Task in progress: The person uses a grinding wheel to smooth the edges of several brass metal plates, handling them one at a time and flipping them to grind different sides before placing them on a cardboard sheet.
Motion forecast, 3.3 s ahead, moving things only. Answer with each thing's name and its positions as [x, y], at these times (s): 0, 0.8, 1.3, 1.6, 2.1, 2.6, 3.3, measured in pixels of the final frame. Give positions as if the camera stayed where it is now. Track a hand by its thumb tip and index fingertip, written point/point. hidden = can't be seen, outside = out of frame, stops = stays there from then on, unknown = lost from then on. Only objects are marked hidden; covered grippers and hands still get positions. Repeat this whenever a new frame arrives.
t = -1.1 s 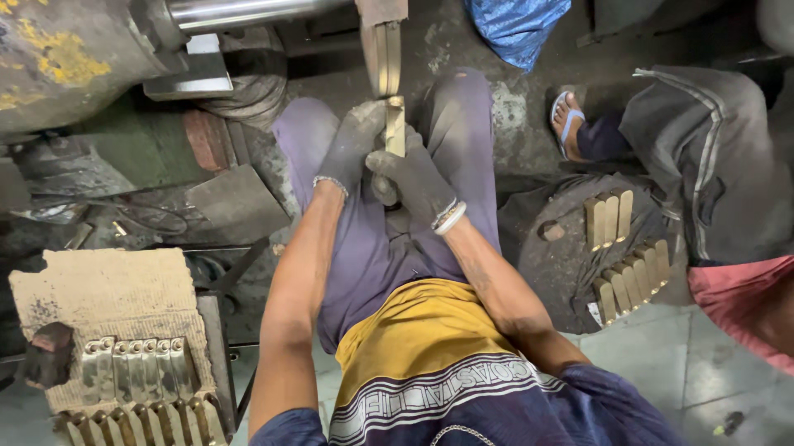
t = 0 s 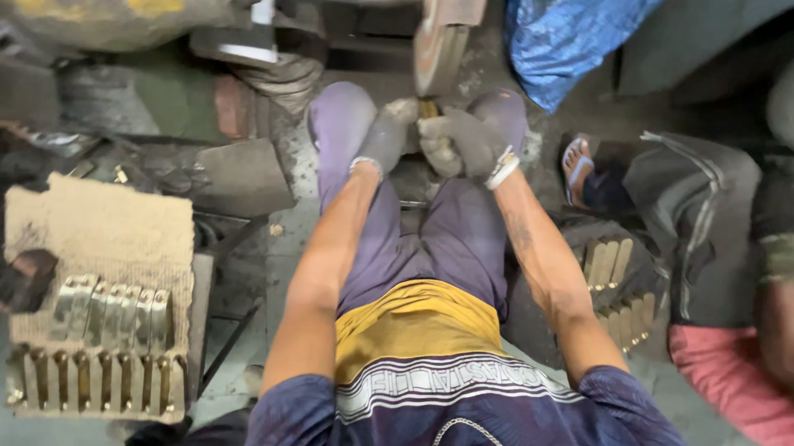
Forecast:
brass plate: [428, 111] [462, 207] [434, 156] [425, 129] [441, 131] [425, 96] [490, 187]
left hand: [411, 116]/[420, 115] [440, 232]/[444, 185] [433, 188]/[429, 163] [428, 154]/[417, 134] [424, 148]/[423, 128] [421, 112]/[419, 102] [463, 236]/[478, 210]
right hand: [425, 127]/[438, 138] [456, 230]/[453, 212] [455, 156]/[448, 146] [450, 120]/[434, 112] [412, 170]/[407, 148] [424, 201]/[435, 177] [475, 222]/[474, 201]

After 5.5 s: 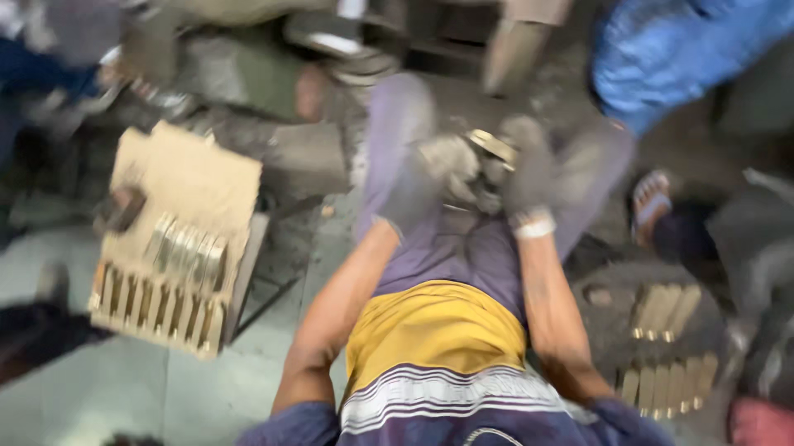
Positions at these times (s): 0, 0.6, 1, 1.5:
brass plate: [493, 147] [242, 231] [222, 257] [204, 256]
left hand: [458, 161]/[464, 168] [246, 256]/[236, 248] [233, 270]/[212, 272] [201, 269]/[185, 260]
right hand: [517, 141]/[509, 133] [330, 244]/[321, 208] [353, 232]/[349, 205] [357, 227]/[355, 197]

